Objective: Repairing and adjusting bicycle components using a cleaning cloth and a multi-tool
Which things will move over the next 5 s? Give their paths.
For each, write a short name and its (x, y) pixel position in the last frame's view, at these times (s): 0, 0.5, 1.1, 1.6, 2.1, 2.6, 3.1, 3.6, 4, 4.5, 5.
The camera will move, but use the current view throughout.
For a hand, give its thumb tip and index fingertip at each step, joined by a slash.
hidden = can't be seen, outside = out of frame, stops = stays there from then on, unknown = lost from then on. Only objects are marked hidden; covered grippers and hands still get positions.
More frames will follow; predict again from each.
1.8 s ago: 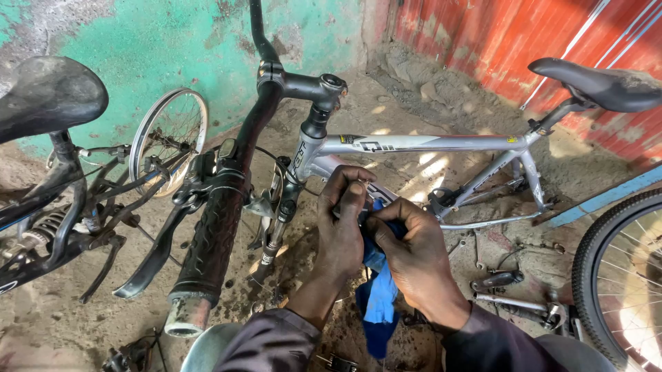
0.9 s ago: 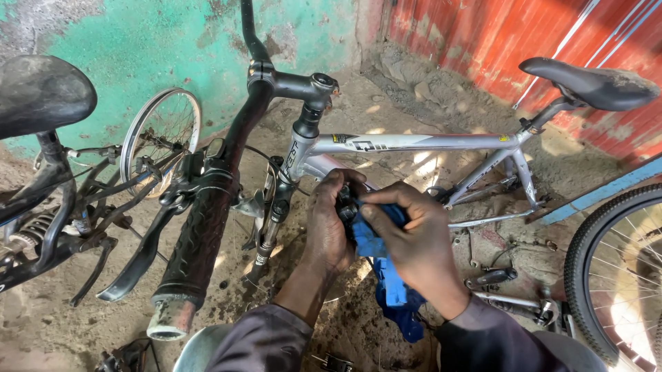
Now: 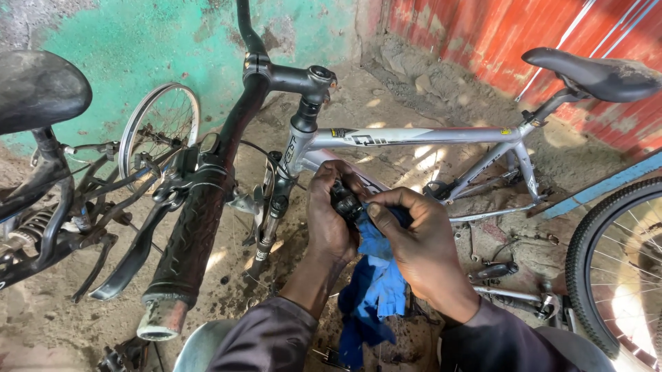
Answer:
blue cleaning cloth: (374, 281) (377, 269) (387, 274) (387, 269) (383, 274) (385, 268) (382, 264) (396, 280) (404, 276) (412, 261) (392, 268)
black brake caliper with hose: (346, 200) (347, 196) (365, 184) (361, 186) (366, 192) (369, 191) (364, 185) (371, 191) (382, 188) (364, 191) (360, 188)
left hand: (334, 169)/(346, 172) (333, 162)/(352, 172) (346, 172)/(363, 160) (338, 174)/(357, 174) (353, 185)/(356, 187) (358, 181)/(358, 180) (352, 175)/(353, 176) (352, 178)/(370, 172) (347, 180)/(367, 182) (363, 177)/(366, 166) (351, 177)/(357, 172)
right hand: (372, 216)/(366, 207) (366, 218)/(364, 204) (372, 221)/(372, 210) (376, 201)/(374, 193) (380, 205)/(375, 200) (378, 207)/(372, 204) (372, 209)/(363, 210) (370, 216)/(379, 199) (389, 212)/(385, 217) (398, 205)/(393, 190) (374, 210)/(366, 205)

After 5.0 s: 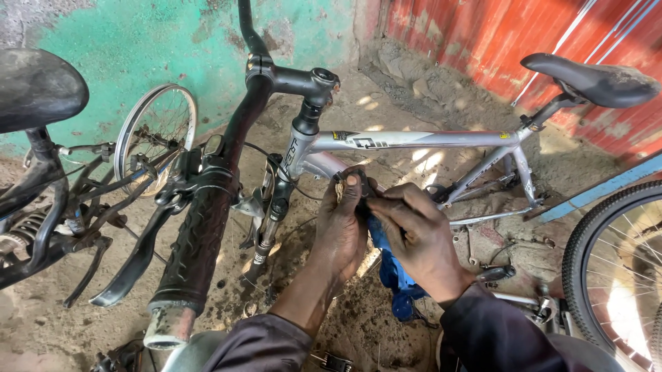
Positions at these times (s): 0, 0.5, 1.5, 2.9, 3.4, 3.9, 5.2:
blue cleaning cloth: (395, 271) (386, 265) (380, 272) (386, 277) (404, 247) (408, 247) (396, 219)
black brake caliper with hose: (362, 190) (361, 189) (359, 196) (354, 201) (343, 187) (362, 193) (371, 177)
left hand: (354, 179)/(359, 174) (361, 184)/(358, 176) (358, 183)/(350, 183) (322, 169)/(357, 166) (317, 154)/(329, 152) (390, 200)/(378, 179) (363, 183)/(377, 178)
right hand: (377, 212)/(368, 208) (380, 214)/(375, 212) (377, 216)/(369, 216) (378, 207)/(368, 217) (399, 211)/(393, 194) (413, 202)/(414, 190) (393, 188)/(385, 193)

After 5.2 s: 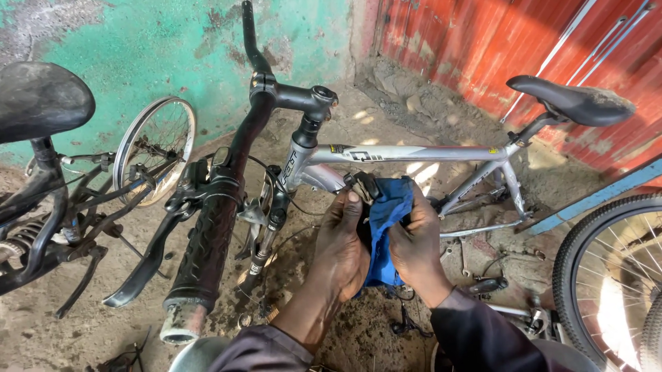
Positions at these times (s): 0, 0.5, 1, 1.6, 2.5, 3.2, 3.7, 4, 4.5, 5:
blue cleaning cloth: (387, 229) (386, 241) (396, 228) (408, 223) (401, 227) (398, 222) (392, 230) (393, 236) (393, 248) (393, 238)
black brake caliper with hose: (363, 189) (366, 193) (377, 193) (390, 215) (382, 212) (380, 196) (372, 200) (371, 202) (368, 207) (379, 194)
left hand: (355, 195)/(369, 190) (359, 195)/(371, 189) (375, 204)/(386, 176) (398, 220)/(402, 183) (380, 219)/(390, 189) (381, 213)/(378, 179) (370, 197)/(373, 176) (354, 196)/(361, 177) (350, 204)/(351, 191) (381, 219)/(376, 204)
right hand: (384, 200)/(377, 204) (386, 202)/(380, 212) (399, 198)/(392, 207) (411, 203)/(416, 202) (400, 222)/(400, 209) (384, 232)/(393, 217) (385, 220)/(380, 204) (391, 221)/(389, 212) (393, 226)/(403, 229) (384, 215)/(393, 183)

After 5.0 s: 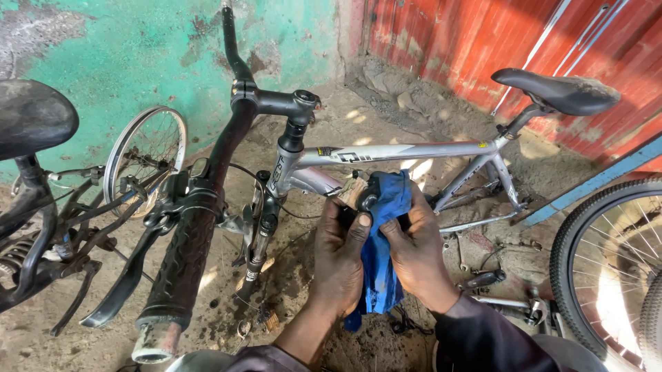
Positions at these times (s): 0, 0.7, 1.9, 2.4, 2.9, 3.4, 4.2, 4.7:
blue cleaning cloth: (383, 240) (412, 245) (380, 267) (408, 222) (373, 262) (383, 244) (374, 249) (363, 238)
black brake caliper with hose: (366, 196) (368, 206) (351, 201) (348, 199) (349, 198) (344, 197) (351, 194) (351, 196)
left hand: (370, 221)/(364, 207) (352, 219)/(359, 199) (337, 211)/(353, 209) (334, 210)/(345, 208) (334, 211)/(351, 207) (327, 203)/(341, 212) (337, 202)/(348, 206) (342, 203)/(352, 210)
right hand: (373, 218)/(381, 185) (444, 199)/(442, 197) (378, 218)/(386, 234) (403, 217)/(400, 221) (372, 231)/(373, 232) (394, 216)/(402, 209) (373, 219)/(378, 212) (371, 227)/(368, 216)

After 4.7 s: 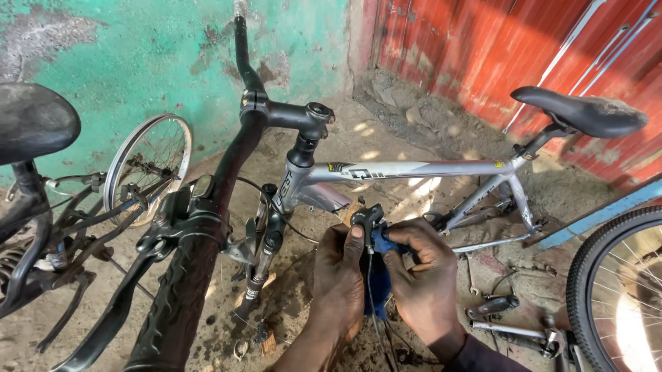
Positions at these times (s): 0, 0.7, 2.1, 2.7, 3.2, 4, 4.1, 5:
blue cleaning cloth: (379, 269) (416, 293) outside outside (434, 347) (467, 303) (463, 306) (467, 323)
black brake caliper with hose: (366, 222) (351, 238) hidden hidden hidden outside stops
black brake lever with hose: (412, 358) (412, 358) (412, 358) (408, 320) (402, 315) hidden hidden (464, 343)
left hand: (357, 230)/(366, 237) (349, 244)/(349, 242) (331, 295)/(312, 281) (310, 281)/(292, 270) (364, 275)/(354, 267) (386, 285)/(409, 286) (389, 288)/(409, 285) (409, 288)/(409, 276)
right hand: (387, 257)/(386, 245) (410, 261)/(411, 250) (408, 371)/(412, 369) (413, 331)/(414, 321) (421, 305)/(425, 281) (475, 310)/(443, 273) (474, 311)/(444, 274) (457, 304)/(455, 283)

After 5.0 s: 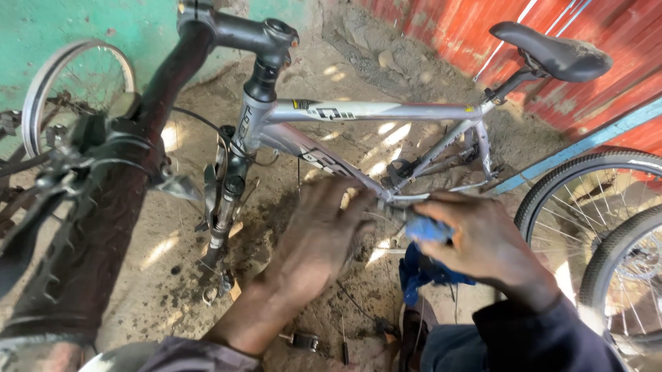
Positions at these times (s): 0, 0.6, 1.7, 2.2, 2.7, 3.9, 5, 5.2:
blue cleaning cloth: (426, 258) (403, 273) (379, 256) (372, 269) (352, 252) (391, 231) (379, 243) (381, 242)
black brake lever with hose: (395, 214) (358, 240) (339, 295) (333, 288) (310, 286) (358, 279) (351, 279) (352, 276)
left hand: (369, 226)/(370, 213) (337, 217)/(356, 218) (363, 258)/(371, 285) (354, 291)/(347, 287) (343, 296)/(340, 290) (361, 248)/(377, 257) (346, 250)/(371, 255) (347, 248)/(369, 253)
right hand: (418, 241)/(417, 221) (399, 246)/(388, 230) (379, 253)/(372, 249) (370, 261)/(358, 269) (370, 252)/(353, 256) (402, 224)/(397, 211) (388, 244)/(386, 232) (388, 243)/(385, 232)

